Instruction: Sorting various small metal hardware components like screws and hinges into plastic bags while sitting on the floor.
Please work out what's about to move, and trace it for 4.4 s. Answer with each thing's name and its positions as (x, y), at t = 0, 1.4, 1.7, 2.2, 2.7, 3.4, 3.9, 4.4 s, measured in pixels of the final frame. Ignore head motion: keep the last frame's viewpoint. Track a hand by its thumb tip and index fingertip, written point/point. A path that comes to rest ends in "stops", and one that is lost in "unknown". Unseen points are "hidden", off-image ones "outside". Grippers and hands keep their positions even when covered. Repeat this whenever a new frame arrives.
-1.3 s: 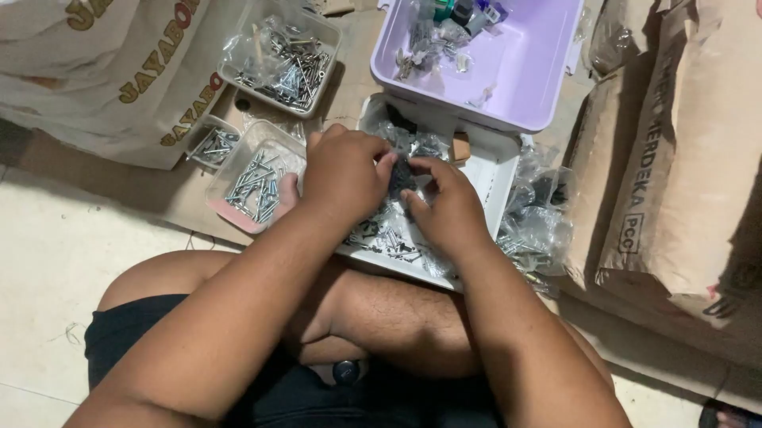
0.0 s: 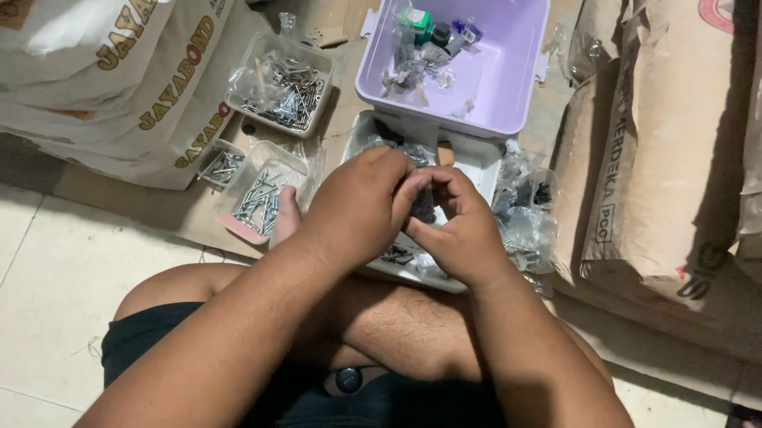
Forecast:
small plastic bag of black screws: (423, 202) (426, 190) (430, 188) (430, 187) (433, 182) (437, 186) (429, 182) (425, 179)
left hand: (417, 181)/(407, 183) (417, 167)/(402, 187) (408, 169)/(395, 196) (419, 171)/(396, 189) (421, 162)/(405, 174) (426, 181)/(426, 180) (423, 187)/(407, 176) (430, 200)/(414, 177)
right hand: (397, 218)/(415, 177) (417, 210)/(435, 164) (408, 207)/(432, 167) (452, 184)/(418, 188) (418, 202)/(455, 195) (425, 197)/(435, 169) (427, 195)/(432, 172) (438, 195)/(442, 180)

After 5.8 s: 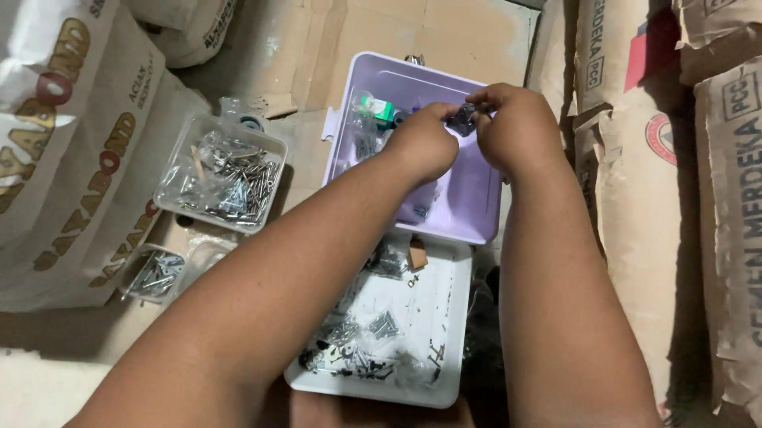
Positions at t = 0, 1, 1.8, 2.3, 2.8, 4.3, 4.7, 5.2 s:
small plastic bag of black screws: (462, 118) (466, 143) (445, 159) stops
left hand: (446, 145)/(457, 115) (449, 162)/(463, 137) (373, 351)/(367, 323) (364, 370)/(351, 334) (347, 359)/(342, 328) (327, 330)/(327, 301) (327, 332)/(326, 303) (322, 333)/(327, 305)
right hand: (480, 123)/(472, 108) (500, 119)/(503, 111) (437, 357)/(456, 352) unknown

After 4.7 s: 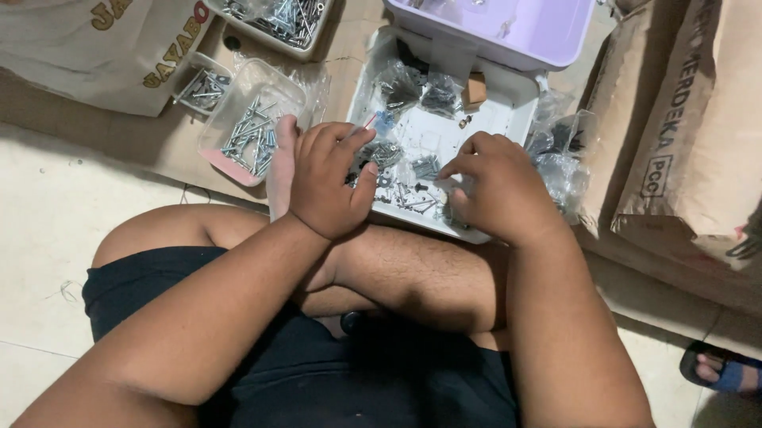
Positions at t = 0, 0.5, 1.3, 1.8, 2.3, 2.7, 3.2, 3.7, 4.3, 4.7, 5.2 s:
small brown block: (475, 89) (475, 89) (475, 89) (475, 89) (475, 89) (473, 78) (473, 111) (450, 129) (419, 172) hidden hidden
left hand: (372, 164)/(376, 132) (369, 160)/(377, 132) (375, 169)/(378, 127) (369, 162)/(374, 125) (367, 161)/(374, 125) (370, 164)/(377, 128) (368, 164)/(376, 130) (369, 163)/(376, 129) (358, 157)/(371, 131) (362, 164)/(379, 148) (378, 164)/(373, 138)
right hand: (453, 197)/(446, 182) (422, 204)/(422, 200) (417, 203)/(416, 194) (415, 196)/(418, 192) (429, 189)/(429, 182) (455, 124)/(467, 97) (495, 112)/(486, 106) (471, 124)/(465, 126) (406, 177)/(405, 164) (397, 174)/(394, 148) (417, 161)/(415, 153)

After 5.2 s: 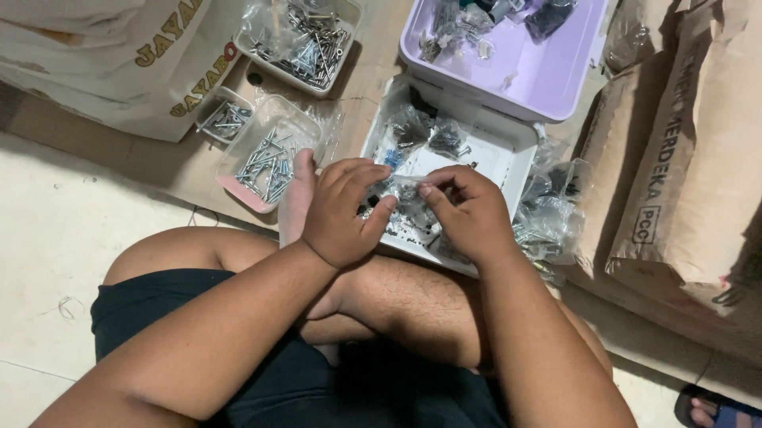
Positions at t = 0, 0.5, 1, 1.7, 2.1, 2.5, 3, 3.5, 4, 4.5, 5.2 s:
clear plastic bag of black screws: (561, 182) (561, 182) (569, 175) (581, 172) (588, 154) (501, 172) (430, 172) (435, 177) (445, 180) (451, 176) (453, 186)
left hand: (393, 196)/(390, 171) (403, 198)/(402, 183) (436, 243)/(439, 226) (478, 290)/(488, 261) (486, 261)/(497, 231) (483, 208)/(480, 145) (444, 191)/(424, 162) (434, 162)/(415, 158) (422, 157)/(415, 159) (420, 171)/(410, 138) (428, 166)/(434, 145)
right hand: (429, 193)/(426, 185) (445, 187)/(447, 173) (559, 188)/(574, 181) (604, 179)/(603, 173) (609, 159)/(601, 182) (520, 181)/(526, 210) (465, 178)/(491, 142) (431, 208)/(433, 163) (442, 206)/(439, 160) (448, 206)/(442, 161) (450, 208)/(441, 162)

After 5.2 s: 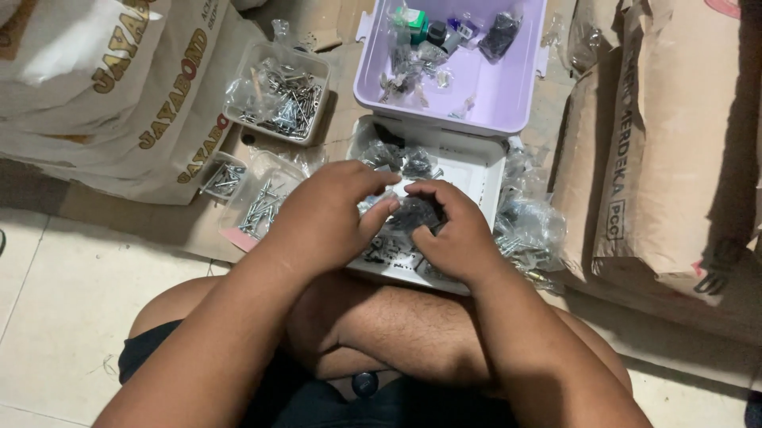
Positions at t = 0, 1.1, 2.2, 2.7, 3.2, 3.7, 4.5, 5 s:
left hand: (383, 200)/(388, 179) (384, 215)/(367, 206) (396, 222)/(383, 165) (408, 202)/(399, 190) (401, 176)/(392, 172) (408, 200)/(391, 171) (399, 195)/(404, 181) (385, 189)/(388, 176)
right hand: (425, 232)/(408, 189) (437, 221)/(420, 180) (435, 222)/(423, 181) (424, 228)/(414, 185) (426, 195)/(408, 183) (434, 191)/(418, 179) (424, 196)/(424, 185) (426, 197)/(421, 189)

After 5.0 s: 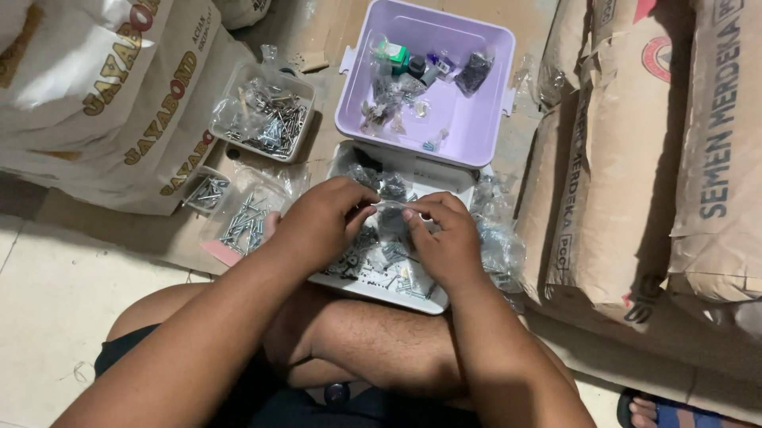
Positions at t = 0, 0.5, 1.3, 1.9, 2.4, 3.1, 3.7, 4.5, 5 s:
clear plastic bag of black screws: (392, 221) (390, 223) (390, 228) (392, 245) (397, 225) (401, 214) (384, 226) (394, 223) (403, 228)
left hand: (367, 211)/(370, 199) (369, 209)/(368, 204) (389, 239)/(383, 200) (383, 241)/(388, 224) (383, 218)/(385, 212) (379, 190)/(364, 184) (379, 212)/(378, 199) (379, 212)/(381, 200) (391, 209)/(382, 202)
right hand: (406, 218)/(402, 210) (411, 211)/(405, 206) (410, 211)/(406, 218) (392, 229)/(394, 224) (419, 215)/(392, 209) (394, 234)/(424, 206) (380, 263)/(405, 203) (384, 254)/(407, 209) (391, 247)/(417, 215)

